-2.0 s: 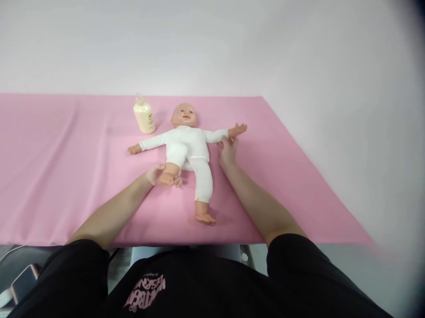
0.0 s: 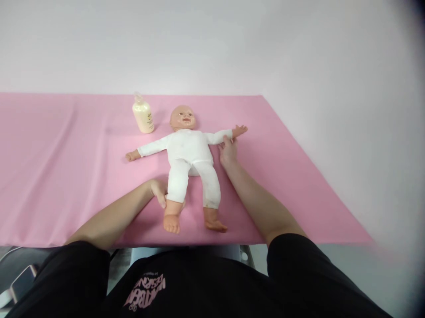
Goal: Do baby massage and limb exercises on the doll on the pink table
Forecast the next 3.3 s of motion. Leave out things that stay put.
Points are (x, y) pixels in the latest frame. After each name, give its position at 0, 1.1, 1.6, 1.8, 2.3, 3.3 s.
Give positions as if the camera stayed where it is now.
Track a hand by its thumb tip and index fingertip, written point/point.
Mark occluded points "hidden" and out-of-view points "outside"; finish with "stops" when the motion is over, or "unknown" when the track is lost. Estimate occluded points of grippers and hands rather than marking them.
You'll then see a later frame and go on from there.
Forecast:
left hand: (171, 187)/(178, 190) (166, 180)/(174, 184) (169, 181)/(176, 181) (161, 184)/(173, 190) (165, 157)/(173, 168) (166, 181)/(176, 187)
right hand: (224, 136)/(229, 132) (219, 136)/(226, 129) (224, 135)/(230, 131) (222, 135)/(230, 129) (202, 146)/(205, 137) (221, 136)/(229, 129)

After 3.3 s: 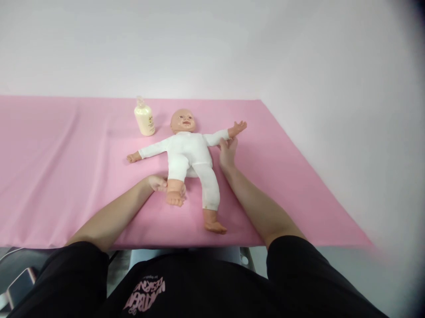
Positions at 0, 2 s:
right hand: (220, 139)/(228, 132) (205, 146)/(207, 138)

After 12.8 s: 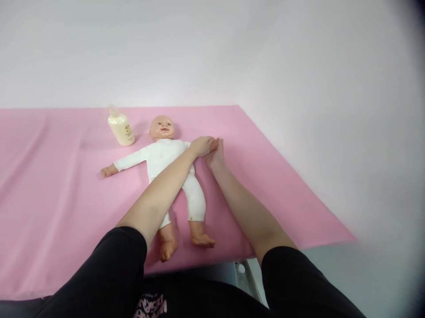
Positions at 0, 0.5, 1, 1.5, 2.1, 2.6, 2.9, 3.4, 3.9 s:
right hand: (219, 138)/(215, 139) (218, 140)/(215, 138) (220, 139)/(214, 137) (214, 143)/(225, 139) (205, 147)/(213, 137) unknown

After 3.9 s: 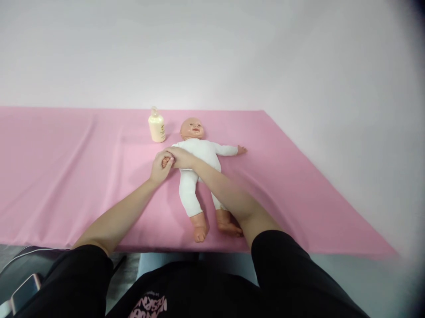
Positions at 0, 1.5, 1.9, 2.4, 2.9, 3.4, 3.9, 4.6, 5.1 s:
left hand: (173, 158)/(172, 160) (174, 162)/(169, 150) (172, 161)/(170, 147) (165, 157)/(169, 148) (170, 158)/(169, 149) (167, 156)/(168, 148) (168, 155)/(170, 150) (165, 154)/(170, 151) (173, 158)/(170, 151)
right hand: (168, 164)/(165, 159) (170, 161)/(169, 161) (169, 163)/(171, 162) (164, 158)/(166, 162) (167, 154)/(163, 158) (165, 170)/(161, 159) (167, 163)/(161, 160) (165, 156)/(165, 161) (168, 165)/(164, 164)

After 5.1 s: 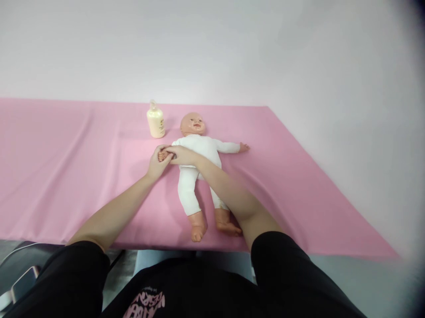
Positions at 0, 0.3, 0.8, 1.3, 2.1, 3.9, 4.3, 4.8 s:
left hand: (172, 154)/(169, 147) (165, 150)/(169, 147) (159, 150)/(168, 147) (158, 150)/(168, 147) (164, 149)/(168, 147) (184, 174)/(177, 164) (194, 192)/(202, 185) (198, 192)/(207, 199)
right hand: (166, 161)/(162, 160) (164, 159)/(162, 160) (164, 162)/(163, 159) (165, 155)/(163, 158) (164, 161)/(164, 160) (204, 192)/(189, 182) (209, 226)/(191, 199) (202, 246)/(196, 233)

